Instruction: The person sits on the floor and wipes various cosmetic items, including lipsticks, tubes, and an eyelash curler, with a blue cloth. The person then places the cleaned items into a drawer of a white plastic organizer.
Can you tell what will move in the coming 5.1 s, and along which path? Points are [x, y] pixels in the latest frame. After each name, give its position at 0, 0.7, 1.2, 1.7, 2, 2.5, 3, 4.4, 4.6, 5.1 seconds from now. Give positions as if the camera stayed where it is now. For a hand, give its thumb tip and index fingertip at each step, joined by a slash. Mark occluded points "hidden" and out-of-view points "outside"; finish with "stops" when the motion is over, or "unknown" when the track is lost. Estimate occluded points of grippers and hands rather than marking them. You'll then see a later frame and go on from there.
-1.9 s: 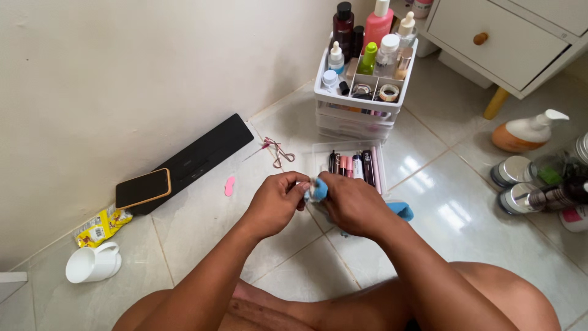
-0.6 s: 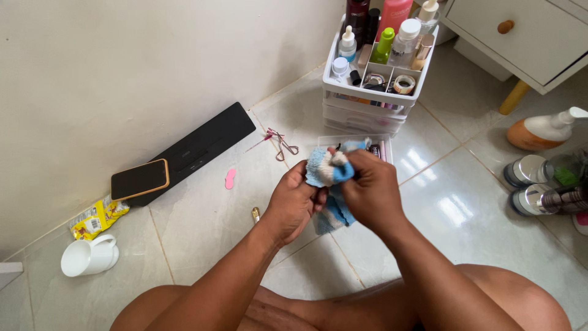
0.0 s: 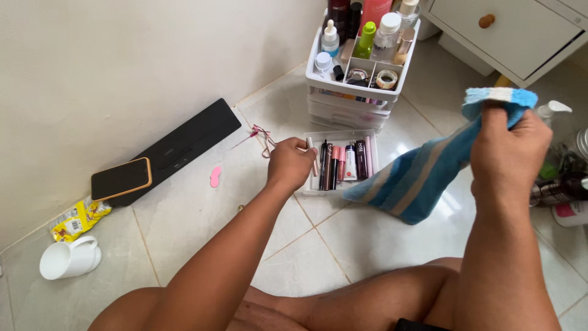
blue and white striped cloth: [432, 165] [420, 171] [421, 169] [361, 180] [348, 181] [310, 180] [339, 197] [484, 164] [473, 163] [456, 161]
flat pink cloud-shaped piece: [215, 176] [215, 176] [215, 176] [237, 164] [254, 156] [285, 163] [326, 171] [356, 175] [360, 182] [361, 179]
left hand: [316, 149]/[309, 150] [312, 171]/[296, 162] [289, 156]/[285, 156] [217, 170]/[216, 176] [255, 152]/[257, 152] [294, 164]/[306, 167] [318, 172]/[322, 178] [346, 170]/[345, 171] [349, 176]/[351, 177] [289, 155]/[285, 154]
right hand: [490, 106]/[479, 126] [444, 121]/[440, 135] [454, 120]/[462, 140] [364, 146]/[357, 144] [354, 150]/[345, 147] [315, 197]/[304, 164] [342, 159]/[339, 160] [550, 109]/[543, 114] [512, 112]/[503, 122] [491, 107]/[480, 109]

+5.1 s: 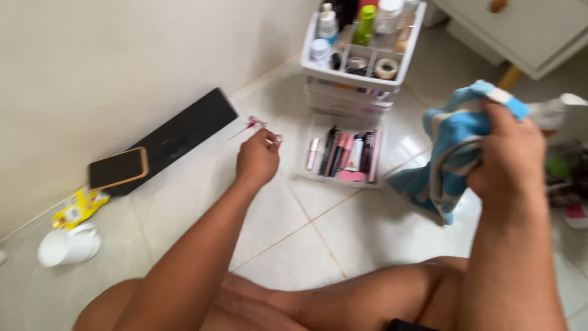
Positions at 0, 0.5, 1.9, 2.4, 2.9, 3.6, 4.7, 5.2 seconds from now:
blue and white striped cloth: [450, 152] [399, 145] [318, 154] [377, 152] [459, 136] [443, 140] [423, 141] [419, 139]
small gold and silver vial: hidden hidden hidden [313, 134] [325, 118] [323, 129] [319, 125] [319, 125]
left hand: [278, 143]/[275, 142] [256, 194]/[247, 192] [307, 140]/[308, 134] [306, 137]/[295, 142] [327, 120]/[328, 113] [318, 123]/[308, 109] [297, 114]/[284, 115] [232, 138]/[230, 136]
right hand: [490, 94]/[479, 96] [425, 99]/[403, 102] [315, 153]/[315, 141] [428, 97]/[401, 108] [539, 92]/[499, 94] [506, 93]/[475, 99] [471, 88]/[447, 99] [435, 105]/[444, 100]

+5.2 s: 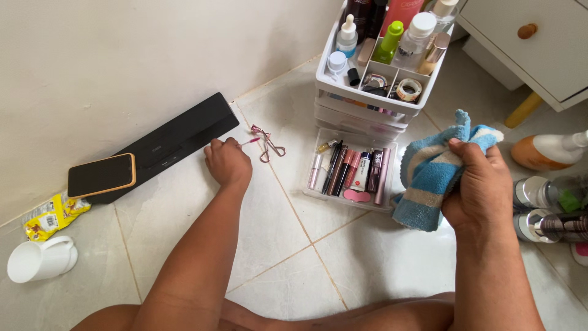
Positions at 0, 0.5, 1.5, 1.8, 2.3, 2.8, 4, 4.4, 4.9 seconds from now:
blue and white striped cloth: [435, 173] [447, 169] [441, 175] [437, 173] [383, 152] [385, 158] [396, 184] [411, 182] [406, 187]
pink spoolie brush: [246, 143] [304, 151] [325, 167] [325, 167] hidden hidden hidden hidden hidden
rose gold eyelash curler: [266, 143] [266, 143] [266, 143] [268, 133] [306, 141] [372, 156] [369, 139] [387, 133] [402, 138]
left hand: [238, 150]/[236, 148] [300, 163]/[300, 164] [288, 144]/[265, 144] [277, 143]/[272, 148] [361, 153]/[367, 152] [360, 147]/[373, 150] [357, 142]/[372, 141] [359, 152]/[364, 145] [380, 167]/[382, 157]
right hand: [455, 141]/[463, 135] [479, 141]/[483, 134] [469, 143]/[471, 140] [470, 140]/[464, 138] [376, 159]/[371, 156] [381, 163]/[371, 162] [378, 167]/[373, 172] [402, 156]/[392, 160] [398, 155]/[389, 158]

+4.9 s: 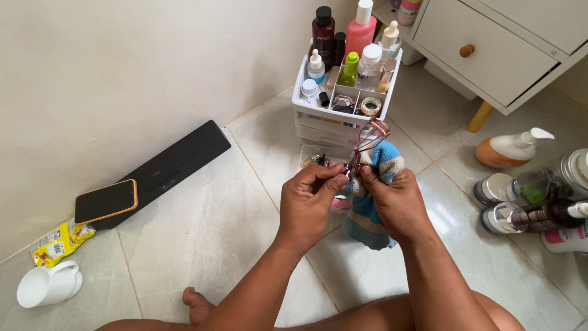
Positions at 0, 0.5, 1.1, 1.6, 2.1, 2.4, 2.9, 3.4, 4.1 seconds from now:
blue and white striped cloth: [372, 195] [377, 183] [403, 169] [404, 168] [401, 167] [398, 170] [382, 201] [458, 207] [418, 243]
rose gold eyelash curler: [360, 153] [369, 156] [381, 163] [379, 169] [364, 175] [360, 161] [293, 162] [328, 185] [318, 183]
left hand: [345, 180]/[346, 171] [343, 178]/[348, 170] [352, 185]/[358, 178] [353, 186]/[359, 179] [354, 187]/[360, 178] [344, 182]/[347, 170] [307, 162]/[314, 167] [329, 192]/[322, 195] [309, 185]/[304, 184]
right hand: [361, 168]/[355, 170] [371, 165]/[368, 157] [385, 163]/[385, 154] [386, 167]/[384, 153] [381, 165]/[375, 154] [380, 164]/[377, 155] [376, 160]/[378, 171] [500, 143]/[487, 152] [401, 194]/[403, 194]

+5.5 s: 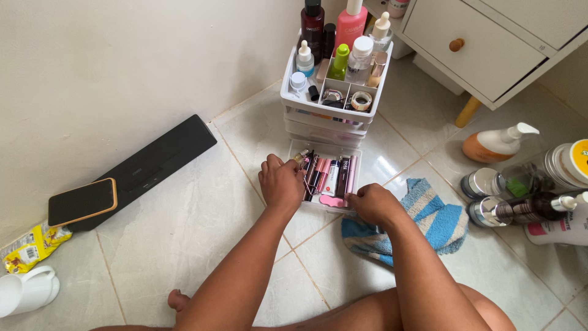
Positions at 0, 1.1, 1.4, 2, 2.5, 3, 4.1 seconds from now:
slim pale pink lip tube: [300, 169] [277, 162] [279, 159] [282, 154] [286, 147] [286, 147] [290, 141]
flat pink cloud-shaped piece: [331, 200] [327, 188] [328, 184] [331, 180] [335, 174] [335, 170] [340, 163]
small gold and silver vial: [300, 156] [287, 135] [290, 132] [292, 129] [298, 123] [296, 120] [308, 108]
rose gold eyelash curler: [307, 177] [296, 160] [296, 156] [298, 153] [302, 147] [302, 145] [308, 137]
clear drawer of lipsticks and tubes: [324, 177] [314, 162] [314, 155] [322, 147] [327, 142] [325, 140] [327, 135]
left hand: [304, 173]/[297, 172] [274, 158]/[275, 156] [276, 153]/[279, 152] [277, 149]/[281, 150] [282, 140]/[286, 141] [280, 140]/[282, 136] [302, 107]/[295, 86]
right hand: [349, 197]/[356, 203] [353, 182]/[355, 195] [354, 175]/[355, 190] [354, 173]/[356, 186] [361, 165]/[364, 182] [359, 158]/[362, 168] [368, 148]/[368, 165]

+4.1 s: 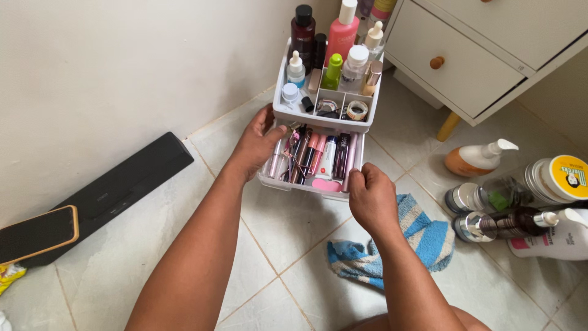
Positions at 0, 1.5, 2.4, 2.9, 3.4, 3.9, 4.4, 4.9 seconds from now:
flat pink cloud-shaped piece: [326, 185] [340, 145] hidden hidden hidden hidden hidden hidden
rose gold eyelash curler: [293, 157] [311, 134] hidden hidden hidden hidden hidden hidden
clear drawer of lipsticks and tubes: [313, 159] [325, 141] [322, 134] stops
clear drawer of contact lens cases: hidden hidden [319, 149] [321, 149] [320, 168] [319, 169] [312, 171] [314, 169]
left hand: [286, 125]/[278, 103] [294, 153]/[279, 111] [286, 128]/[279, 113] [290, 136]/[284, 137] [284, 156]/[280, 155] [287, 153]/[283, 133] [281, 156]/[280, 135] [281, 159]/[280, 138]
right hand: [355, 169]/[356, 187] [364, 150]/[374, 136] [361, 140]/[362, 135] [357, 150]/[359, 146] [359, 161]/[363, 160] [358, 176]/[364, 141] [343, 190]/[360, 145] [346, 185]/[358, 149]

